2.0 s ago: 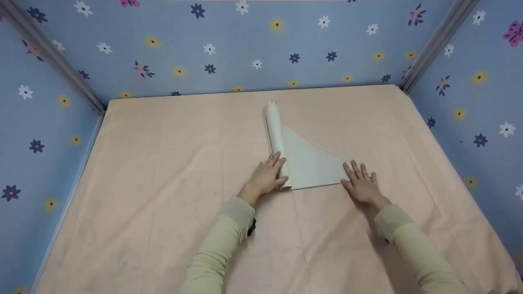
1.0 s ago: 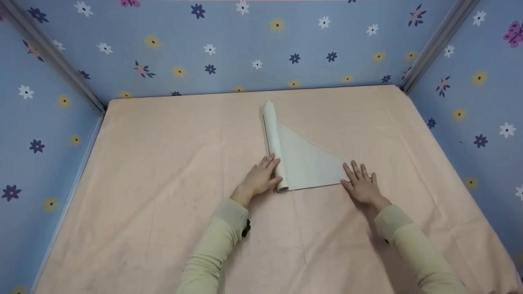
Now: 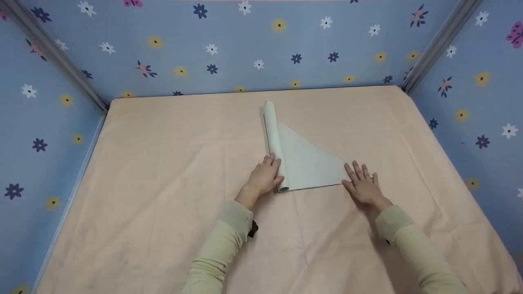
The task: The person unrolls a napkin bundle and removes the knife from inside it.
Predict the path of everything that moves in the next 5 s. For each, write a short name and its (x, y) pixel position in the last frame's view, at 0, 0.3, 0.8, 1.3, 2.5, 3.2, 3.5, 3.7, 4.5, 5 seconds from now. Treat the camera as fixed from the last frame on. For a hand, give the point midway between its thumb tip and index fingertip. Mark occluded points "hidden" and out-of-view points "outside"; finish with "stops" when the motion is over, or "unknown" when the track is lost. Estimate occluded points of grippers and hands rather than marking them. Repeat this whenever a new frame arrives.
left hand: (276, 164) (280, 163) (285, 160) (287, 161) (281, 163) (278, 164) (276, 164) (275, 164) (271, 164) (268, 164)

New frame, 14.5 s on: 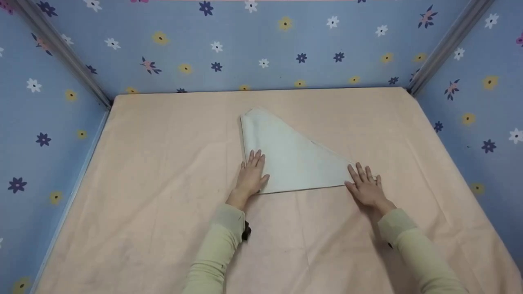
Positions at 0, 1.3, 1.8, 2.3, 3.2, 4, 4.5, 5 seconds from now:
left hand: (261, 161) (252, 164) (249, 164) (246, 164) (242, 163) unknown

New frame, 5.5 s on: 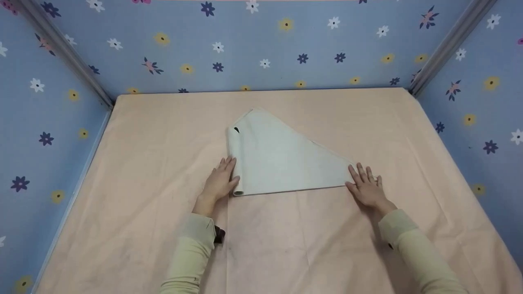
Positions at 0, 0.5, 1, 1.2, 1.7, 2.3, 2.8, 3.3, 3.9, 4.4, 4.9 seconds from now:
dark table knife: (237, 130) (237, 130) (237, 130) (237, 130) (237, 130) (236, 130) (235, 131) (234, 131) (231, 131) (229, 133) (227, 134)
left hand: (231, 164) (235, 162) (240, 161) (240, 161) (239, 161) (236, 161) (233, 161) (230, 161) (226, 161) (223, 162) (220, 162)

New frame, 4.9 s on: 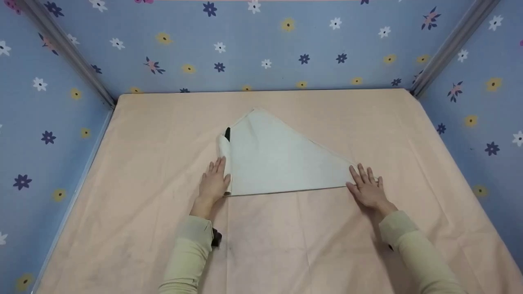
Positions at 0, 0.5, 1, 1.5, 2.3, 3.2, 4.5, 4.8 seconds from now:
dark table knife: (228, 134) (226, 135) (226, 135) (226, 135) (225, 135) (223, 137) (219, 138) (218, 140)

